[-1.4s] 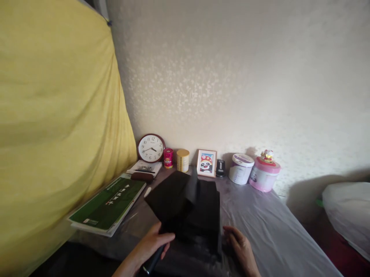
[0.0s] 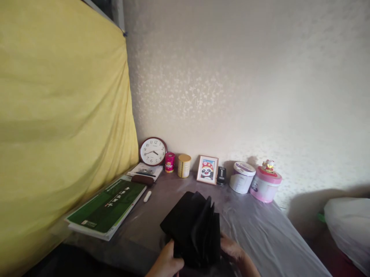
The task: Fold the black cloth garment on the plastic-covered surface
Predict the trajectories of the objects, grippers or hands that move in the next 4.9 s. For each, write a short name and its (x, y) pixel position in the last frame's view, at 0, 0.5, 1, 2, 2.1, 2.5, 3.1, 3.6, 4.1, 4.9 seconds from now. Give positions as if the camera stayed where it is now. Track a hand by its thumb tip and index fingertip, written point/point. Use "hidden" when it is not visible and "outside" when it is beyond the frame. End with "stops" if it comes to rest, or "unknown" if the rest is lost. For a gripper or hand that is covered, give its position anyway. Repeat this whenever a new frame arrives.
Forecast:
black folding umbrella: (194, 229) (206, 238) (210, 241) (212, 243) (212, 244) (212, 243) (211, 244) (214, 247) (210, 243) (208, 239)
left hand: (185, 262)/(188, 245) (179, 265)/(188, 236) outside/(191, 238) (193, 264)/(201, 240) (191, 258)/(202, 240) (188, 259)/(202, 241) (186, 263)/(201, 240) outside/(199, 240) outside/(198, 241) (198, 275)/(203, 246)
right hand: (209, 238)/(207, 239) (236, 240)/(237, 247) (212, 209)/(207, 209) (196, 213)/(196, 216) (196, 213)/(196, 218) (207, 204)/(203, 206) (210, 206)/(206, 206) (237, 240)/(236, 241) (210, 216)/(209, 216) (193, 222)/(191, 228)

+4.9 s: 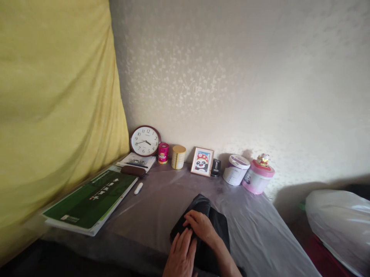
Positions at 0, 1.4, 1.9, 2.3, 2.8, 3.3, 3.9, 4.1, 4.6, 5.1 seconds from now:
left hand: (190, 265)/(195, 238) (179, 265)/(189, 229) (180, 266)/(188, 230) (182, 256)/(190, 232) (180, 262)/(187, 241) (178, 249)/(192, 229) (177, 251)/(191, 229) (179, 254)/(190, 229) (180, 265)/(189, 228) (181, 261)/(189, 230)

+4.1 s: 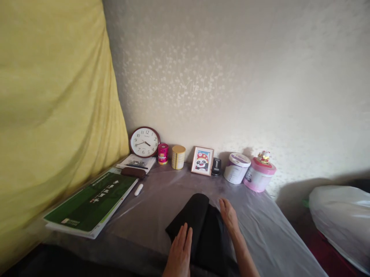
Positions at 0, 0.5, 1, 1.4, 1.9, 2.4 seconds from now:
left hand: (180, 255)/(191, 229) (181, 266)/(190, 229) (183, 262)/(190, 230) (181, 259)/(191, 230) (183, 262)/(195, 239) (179, 250)/(191, 233)
right hand: (220, 201)/(217, 201) (221, 215)/(218, 220) (210, 198)/(207, 200) (196, 196)/(196, 194) (188, 202)/(185, 203) (188, 219)/(182, 219)

